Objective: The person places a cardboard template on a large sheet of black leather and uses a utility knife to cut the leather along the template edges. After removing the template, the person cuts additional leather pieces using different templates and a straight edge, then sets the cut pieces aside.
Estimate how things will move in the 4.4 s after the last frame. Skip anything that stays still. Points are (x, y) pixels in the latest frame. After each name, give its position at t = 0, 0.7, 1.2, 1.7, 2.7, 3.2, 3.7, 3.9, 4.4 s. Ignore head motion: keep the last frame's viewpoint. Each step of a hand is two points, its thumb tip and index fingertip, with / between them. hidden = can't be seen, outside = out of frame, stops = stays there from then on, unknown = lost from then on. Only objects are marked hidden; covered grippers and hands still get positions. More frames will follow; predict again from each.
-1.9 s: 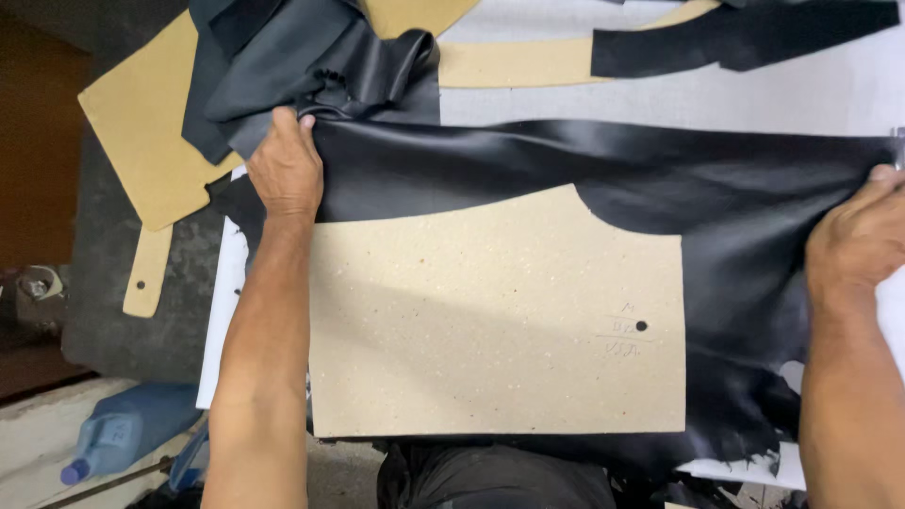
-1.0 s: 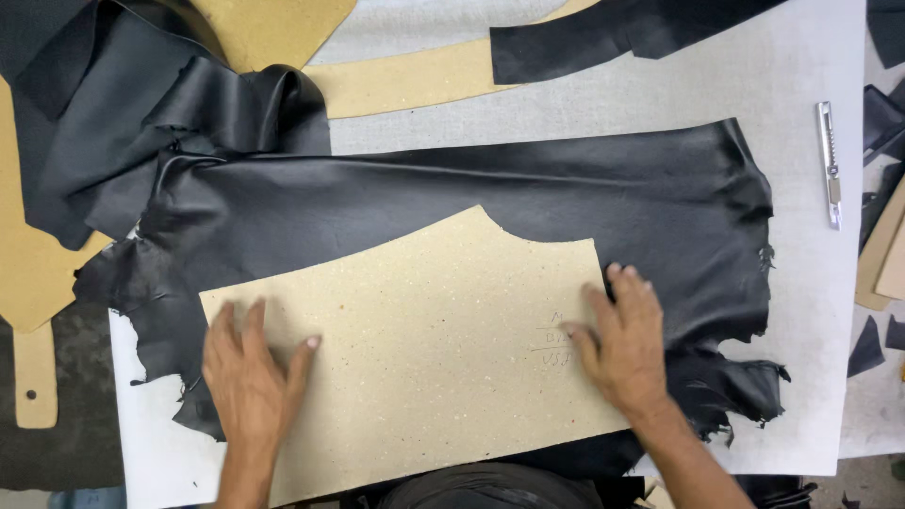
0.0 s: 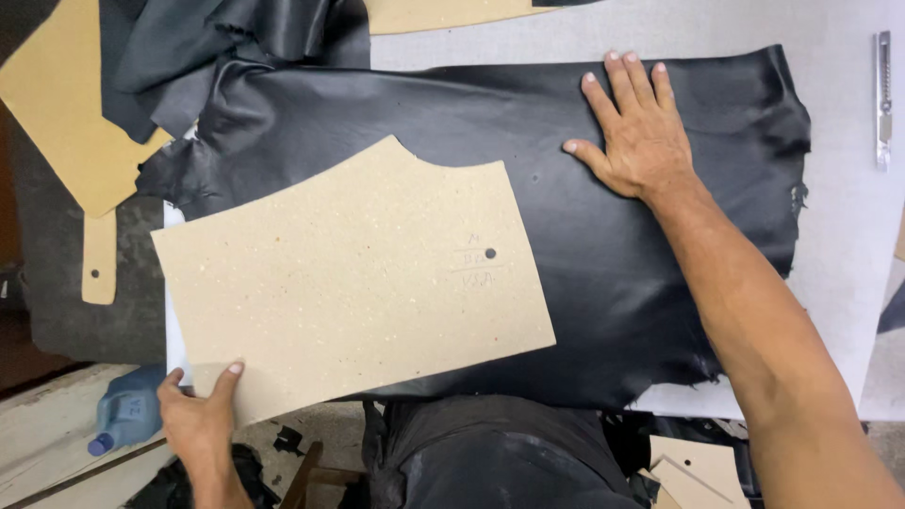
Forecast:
large black leather sheet: (495, 219) (493, 230) (511, 215) (478, 194) (436, 200) (439, 218) (429, 213) (425, 219) (387, 238)
large beige cardboard template: (361, 276) (277, 237) (474, 294) (551, 228) (429, 291) (450, 302) (408, 313) (336, 315) (291, 329)
left hand: (235, 368)/(183, 379) (132, 348)/(101, 344) (324, 348)/(308, 341) (282, 328)/(255, 331) (278, 334)/(270, 348) (305, 344)/(294, 359) (305, 344)/(292, 357) (306, 348)/(294, 358) (309, 358)/(284, 355)
right hand: (562, 144)/(588, 75) (642, 257)/(715, 209) (634, 333)/(667, 294) (588, 269)/(630, 225) (403, 280)/(421, 221) (452, 305)/(482, 239) (428, 314)/(454, 249) (374, 315)/(398, 251) (362, 318)/(387, 253)

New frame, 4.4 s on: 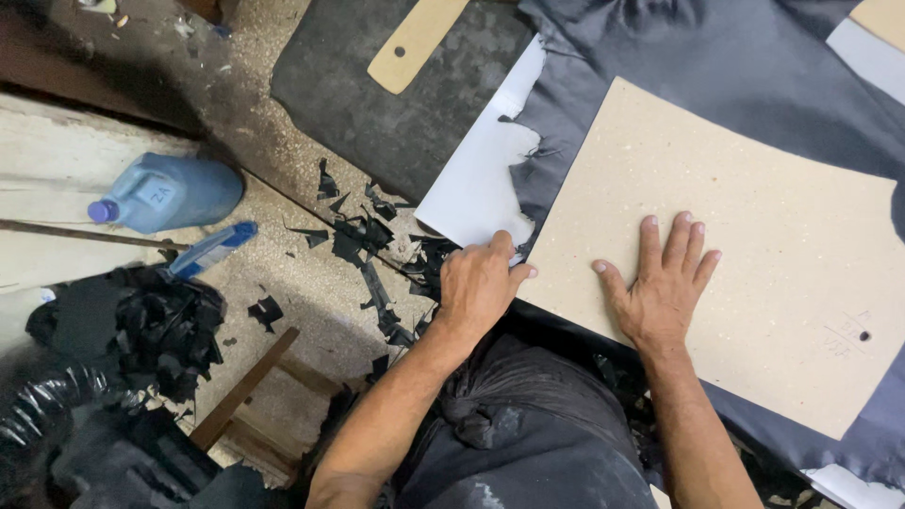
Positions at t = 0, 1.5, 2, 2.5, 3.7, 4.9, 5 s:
large black leather sheet: (778, 219) (744, 264) (778, 248) (787, 253) stops
large beige cardboard template: (724, 257) outside outside (871, 290) (779, 262) (813, 282) (806, 279)
left hand: (533, 272)/(507, 256) (585, 13)/(566, 9) outside (695, 267)/(668, 187) (650, 254)/(641, 177) (641, 256)/(624, 172) (639, 260)/(623, 171)

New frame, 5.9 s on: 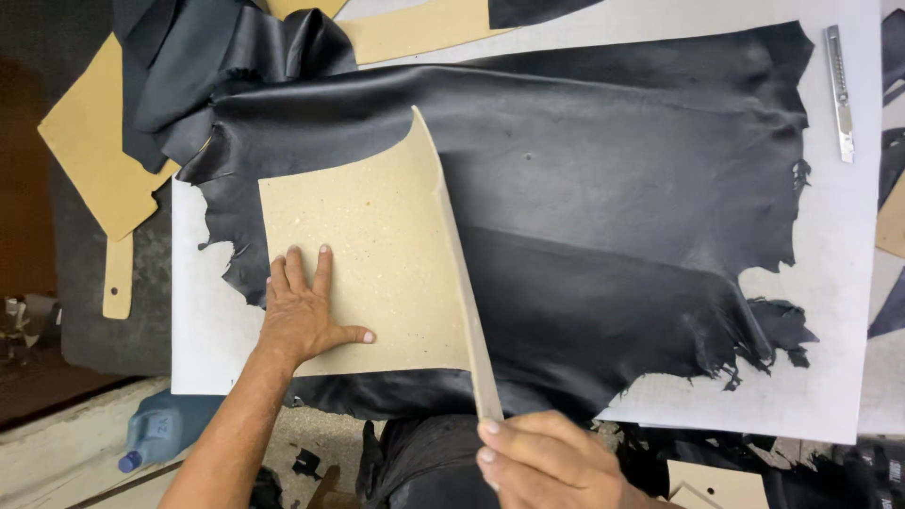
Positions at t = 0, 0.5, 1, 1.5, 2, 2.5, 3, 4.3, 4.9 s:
large black leather sheet: (516, 226) (516, 226) (516, 226) (439, 192) (435, 180) (435, 193) (426, 200) stops
large beige cardboard template: (389, 269) (450, 264) (472, 252) (433, 244) (394, 249) (395, 257) (400, 259) (414, 257) (414, 257)
left hand: (376, 345)/(325, 250) (376, 350)/(322, 254) (381, 329)/(324, 246) (303, 306)/(275, 296) (309, 308)/(303, 313) (303, 310)/(294, 314) (308, 331)/(297, 345) (315, 307)/(301, 313) (291, 251)/(265, 254)
right hand: (496, 462)/(501, 456) (626, 329)/(627, 315) (632, 312)/(636, 304) (413, 306)/(407, 286) (336, 309)/(325, 297) (336, 314)/(325, 294) (331, 343)/(327, 280) (343, 342)/(342, 274) (341, 345)/(341, 280)

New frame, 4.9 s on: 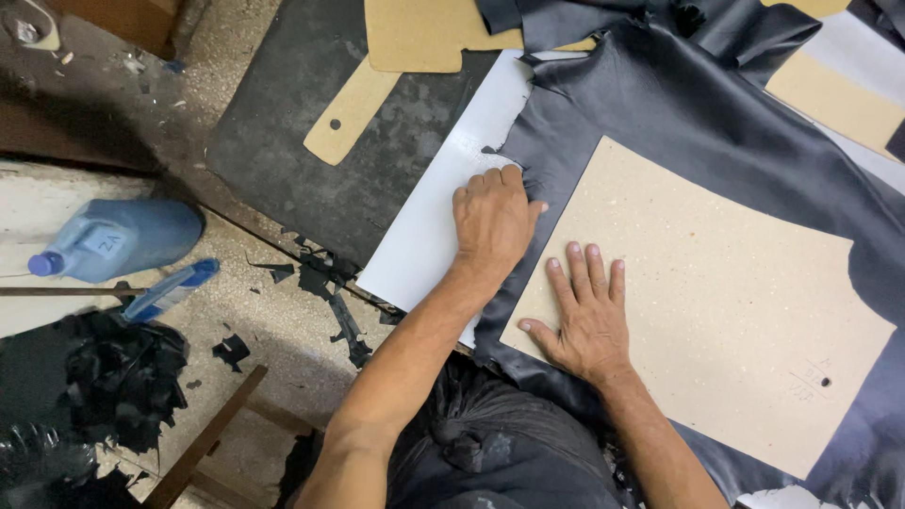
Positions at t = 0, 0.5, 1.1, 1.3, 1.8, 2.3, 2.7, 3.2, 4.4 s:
large black leather sheet: (742, 262) (734, 265) (735, 258) (738, 255) (747, 260) (741, 257) (741, 263) (729, 291) (729, 291)
large beige cardboard template: (693, 304) (693, 304) (693, 304) (693, 304) (693, 304) (693, 304) (693, 304) (696, 297) (689, 286)
left hand: (542, 207)/(515, 193) (527, 179)/(507, 184) (514, 290)/(492, 284) (509, 288)/(495, 289) (507, 299)/(493, 290) (507, 311)/(493, 307) (497, 328)/(484, 324) (506, 345)/(513, 326) (496, 349)/(502, 327)
right hand: (520, 321)/(553, 259) (519, 331)/(549, 270) (521, 320)/(555, 255) (524, 319)/(557, 255) (521, 320)/(556, 255) (555, 328)/(595, 271) (689, 355)/(742, 331) (805, 424)/(833, 416) (804, 415)/(829, 400)

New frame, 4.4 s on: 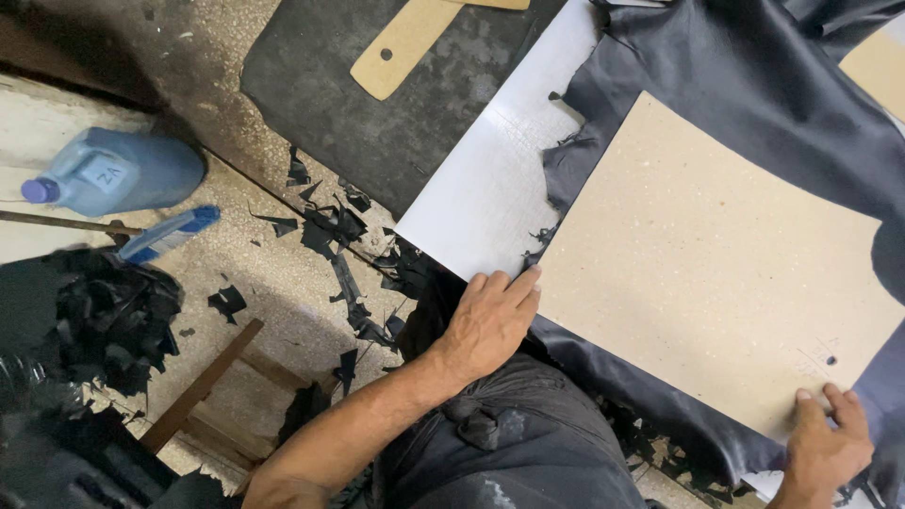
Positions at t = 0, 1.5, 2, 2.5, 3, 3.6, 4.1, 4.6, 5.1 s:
large beige cardboard template: (721, 266) (683, 270) (678, 268) (663, 266) (617, 262) (611, 281) (591, 267) (672, 274) (672, 274)
left hand: (524, 312)/(531, 290) (525, 319)/(523, 284) (540, 318)/(519, 267) (572, 317)/(551, 218) (551, 313)/(527, 209) (545, 314)/(511, 214) (526, 307)/(497, 213) (540, 297)/(525, 240) (505, 321)/(506, 278)
right hand: (805, 403)/(832, 390) (797, 406)/(815, 389) (776, 395)/(795, 380) (769, 393)/(786, 381) (768, 473)/(784, 468) (785, 395)/(790, 383) outside unknown

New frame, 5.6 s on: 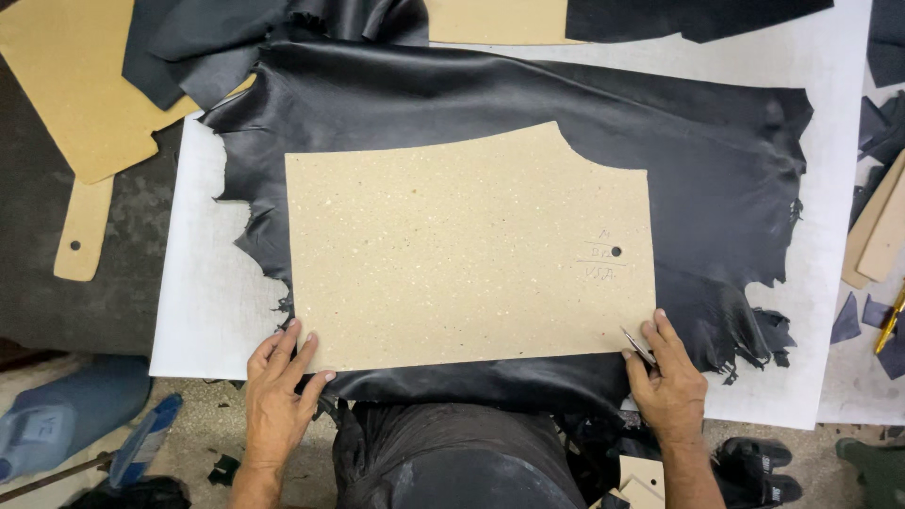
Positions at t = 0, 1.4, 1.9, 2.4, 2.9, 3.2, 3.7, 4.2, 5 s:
silver utility knife: (641, 349) (296, 149) (485, 146) (575, 122) (581, 163) (658, 176) (650, 194) (671, 425) (302, 171)
left hand: (333, 375)/(314, 338) (402, 236)/(323, 177) (395, 248)/(303, 180) (519, 234)/(499, 166) (566, 235)/(538, 152) (565, 235)/(535, 156) (634, 331)/(614, 233) (633, 324)/(619, 234) (396, 210)/(387, 197)
right hand: (629, 351)/(646, 322) (336, 152)/(320, 144) (529, 154)/(502, 143) (603, 126)/(588, 122) (598, 183)/(591, 171) (674, 185)/(661, 176) (649, 213)/(653, 205) (662, 435)/(673, 431) (318, 188)/(332, 178)

